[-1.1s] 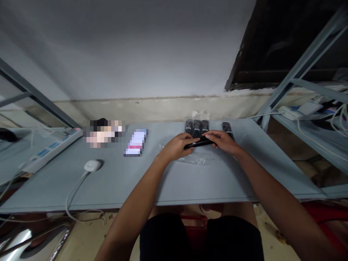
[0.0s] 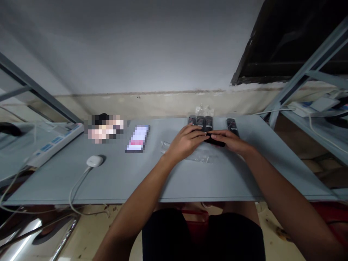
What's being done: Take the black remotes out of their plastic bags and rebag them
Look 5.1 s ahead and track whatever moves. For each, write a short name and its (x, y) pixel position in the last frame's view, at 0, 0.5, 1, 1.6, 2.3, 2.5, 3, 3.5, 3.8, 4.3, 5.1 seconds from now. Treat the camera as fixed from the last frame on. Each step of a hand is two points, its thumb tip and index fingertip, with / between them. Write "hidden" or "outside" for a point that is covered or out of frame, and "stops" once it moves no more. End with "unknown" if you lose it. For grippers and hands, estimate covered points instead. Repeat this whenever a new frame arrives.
black remote control: (210, 139) (221, 123) (216, 125) (210, 127) (205, 138) (205, 140) (198, 161) (191, 170) (192, 170) (198, 165) (209, 159)
clear plastic bag: (193, 157) (184, 152) (177, 146) (174, 149) (192, 167) (193, 169) (195, 164) (192, 166) (192, 166) (198, 160) (208, 157)
left hand: (201, 141)/(210, 139) (202, 161)/(211, 145) (194, 147)/(200, 133) (198, 143)/(198, 130) (200, 139)/(200, 141) (201, 140)/(199, 143) (202, 137)/(199, 139) (199, 135)/(198, 136) (201, 136)/(198, 134) (205, 140)/(201, 141) (201, 137)/(202, 135)
right hand: (210, 138)/(205, 135) (216, 129)/(221, 116) unknown

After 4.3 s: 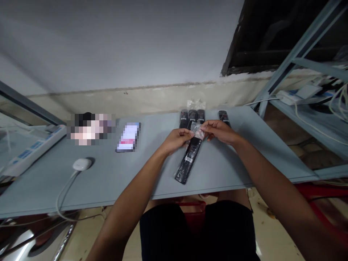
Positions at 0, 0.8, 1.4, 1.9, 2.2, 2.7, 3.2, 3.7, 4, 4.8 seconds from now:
black remote control: (188, 160) (199, 153) (200, 152) (209, 134) (216, 125) (214, 125) (216, 118) stops
clear plastic bag: (190, 155) (199, 151) (201, 149) (210, 134) (217, 125) (215, 124) (216, 116) stops
black remote control: (201, 117) (201, 117) (201, 117) (201, 117) (201, 117) (201, 117) (201, 117) (182, 125) (173, 119) (181, 119)
clear plastic bag: (201, 115) (201, 115) (201, 115) (201, 115) (201, 115) (201, 115) (201, 115) (186, 124) (180, 118) (182, 120)
left hand: (197, 135)/(193, 136) (192, 131)/(193, 129) (199, 140)/(193, 132) (195, 135)/(191, 127) (193, 137)/(193, 132) (194, 139)/(196, 136) (194, 136)/(195, 134) (186, 126)/(183, 122) (172, 117)/(167, 113) (168, 112)/(167, 106)
right hand: (201, 128)/(200, 131) (201, 132)/(198, 129) (198, 138)/(199, 133) (210, 126)/(211, 120) (216, 116)/(219, 112) (212, 117)/(212, 116) (203, 131)/(198, 130) (194, 135)/(190, 134) (204, 130)/(201, 126) (203, 120)/(193, 127)

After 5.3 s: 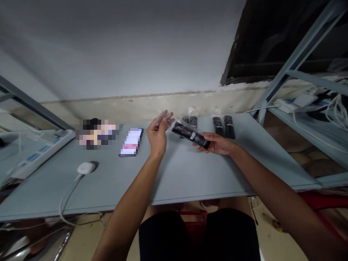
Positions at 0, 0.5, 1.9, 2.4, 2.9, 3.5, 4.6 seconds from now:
black remote control: (191, 135) (195, 139) (199, 129) (199, 136) (196, 133) stops
clear plastic bag: (177, 123) (158, 128) (185, 152) stops
left hand: (166, 118)/(166, 112) (191, 139)/(191, 124) (196, 151)/(198, 137) (195, 143)/(202, 136) (188, 139)/(191, 131) (182, 136)/(185, 128) (182, 138)/(186, 130)
right hand: (203, 138)/(196, 137) (204, 143)/(197, 139) (202, 136)/(201, 130) (200, 140)/(197, 133) (205, 133)/(204, 129) (209, 135)/(207, 124) (206, 138)/(204, 128)

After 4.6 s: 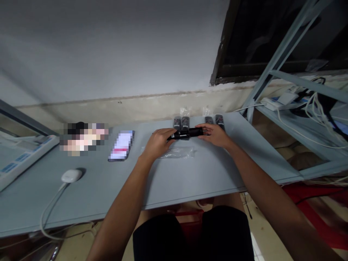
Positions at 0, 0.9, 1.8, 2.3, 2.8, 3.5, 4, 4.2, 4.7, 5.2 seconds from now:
black remote control: (185, 133) (186, 132) (190, 139) (204, 127) (197, 129) (188, 139) (183, 173) (184, 178) (184, 173) (184, 172)
clear plastic bag: (175, 153) (175, 153) (175, 153) (167, 153) (162, 153) (178, 169) (181, 171) (181, 175) (182, 170) (182, 168)
left hand: (174, 139)/(178, 131) (176, 139)/(179, 131) (190, 144)/(195, 136) (185, 158)/(188, 142) (185, 148)/(185, 136) (184, 139)/(185, 140) (184, 140)/(185, 141) (187, 140)/(187, 142) (183, 138)/(184, 137) (183, 138)/(183, 132)
right hand: (198, 138)/(195, 128) (199, 127)/(197, 129) (194, 136)/(191, 136) (200, 132)/(201, 120) (194, 130)/(208, 112) (190, 139)/(192, 120) (188, 147)/(188, 147) (188, 151)/(188, 154) (190, 138)/(194, 139) (192, 133)/(189, 136)

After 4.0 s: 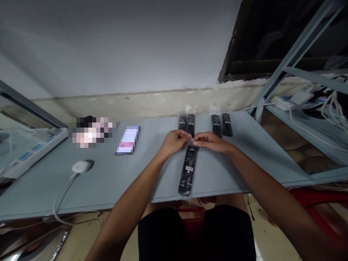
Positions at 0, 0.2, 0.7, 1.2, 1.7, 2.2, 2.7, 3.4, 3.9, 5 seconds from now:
black remote control: (188, 170) (188, 175) (189, 170) (188, 169) (189, 169) (190, 166) (191, 159) (193, 154) (195, 150) (197, 143)
clear plastic bag: (188, 167) (188, 171) (189, 165) (189, 164) (189, 164) (191, 161) (191, 155) (193, 153) (195, 149) (197, 141)
left hand: (190, 137)/(190, 139) (193, 137)/(193, 139) (189, 136)/(190, 134) (189, 135)/(189, 129) (189, 136)/(190, 130) (193, 135)/(190, 133) (193, 133)/(189, 136) (190, 134)/(191, 136) (193, 137)/(190, 132) (195, 134)/(192, 126)
right hand: (194, 144)/(193, 145) (194, 148)/(194, 151) (196, 135)/(199, 137) (198, 131)/(195, 133) (196, 134)/(192, 131) (195, 135)/(195, 137) (193, 136)/(192, 139) (200, 134)/(196, 136) (197, 139)/(194, 134) (208, 121)/(206, 121)

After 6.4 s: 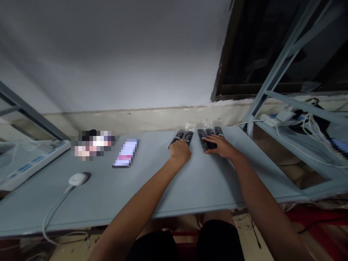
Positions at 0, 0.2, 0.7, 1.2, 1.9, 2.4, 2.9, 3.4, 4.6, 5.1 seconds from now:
black remote control: (186, 140) (186, 141) (176, 136) (184, 134) (186, 146) (190, 149) (205, 139) (196, 138) (188, 149) (179, 143)
clear plastic bag: (187, 137) (188, 140) (177, 135) (185, 134) (164, 147) (151, 155) (169, 157) (174, 158) (179, 166) (179, 166)
left hand: (186, 150)/(183, 144) (184, 148)/(179, 140) (175, 124)/(174, 117) (170, 118)/(174, 115) (180, 140)/(178, 124) (178, 156)/(184, 147) (181, 160)/(183, 150) (186, 162)/(185, 158) (185, 153)/(190, 146) (174, 147)/(178, 139)
right hand: (205, 152)/(203, 139) (204, 151)/(203, 137) (195, 139)/(193, 141) (196, 140)/(194, 142) (192, 147)/(191, 145) (196, 147)/(196, 143) (205, 133)/(207, 133) (195, 148)/(197, 142) (193, 151)/(193, 144) (200, 143)/(200, 139)

